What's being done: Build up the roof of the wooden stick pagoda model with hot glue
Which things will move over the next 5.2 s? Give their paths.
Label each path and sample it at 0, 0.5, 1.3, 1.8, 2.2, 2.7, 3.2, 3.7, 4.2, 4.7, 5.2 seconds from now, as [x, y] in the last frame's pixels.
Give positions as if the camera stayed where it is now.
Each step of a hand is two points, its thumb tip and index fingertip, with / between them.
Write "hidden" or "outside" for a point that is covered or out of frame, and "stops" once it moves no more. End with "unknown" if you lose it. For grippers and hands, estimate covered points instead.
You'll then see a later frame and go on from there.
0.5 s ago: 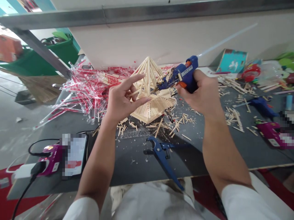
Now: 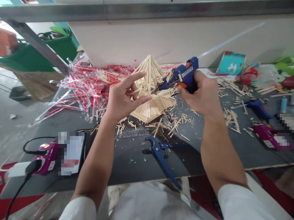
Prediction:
blue hot glue gun: [185, 74] [186, 72] [190, 69] [191, 68] [199, 67] [197, 71] [195, 73] [199, 70] [225, 64] [205, 83] [190, 97]
thin wooden stick: [136, 92] [137, 93] [140, 95] [141, 95] [139, 95] [142, 94] [141, 94] [145, 95] hidden hidden hidden
left hand: [150, 99]/[146, 75] [152, 101]/[149, 78] [154, 102]/[152, 81] [156, 103]/[153, 81] [151, 99]/[150, 79] [149, 101]/[147, 80] [148, 98]/[143, 78] [150, 98]/[147, 78] [152, 98]/[150, 78] [155, 97]/[152, 75] [157, 98]/[154, 77]
right hand: [177, 87]/[184, 85] [178, 86]/[182, 82] [180, 83]/[184, 77] [181, 83]/[186, 77] [186, 82]/[196, 77] [187, 84]/[193, 73] [193, 84]/[194, 68] [188, 82]/[198, 65] [208, 80]/[218, 73] [197, 92]/[203, 92] [187, 100]/[196, 99]

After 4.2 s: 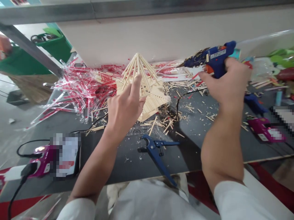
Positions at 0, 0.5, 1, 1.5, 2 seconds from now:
blue hot glue gun: [215, 59] [198, 79] [185, 94] [189, 95] [196, 96]
left hand: [143, 97]/[139, 76] [145, 95]/[140, 73] [147, 96]/[143, 75] [149, 97]/[144, 73] [145, 95]/[141, 73]
right hand: [200, 76]/[209, 68] [191, 88]/[197, 88] [181, 97]/[190, 96] [165, 85]/[163, 73] [157, 94]/[155, 81]

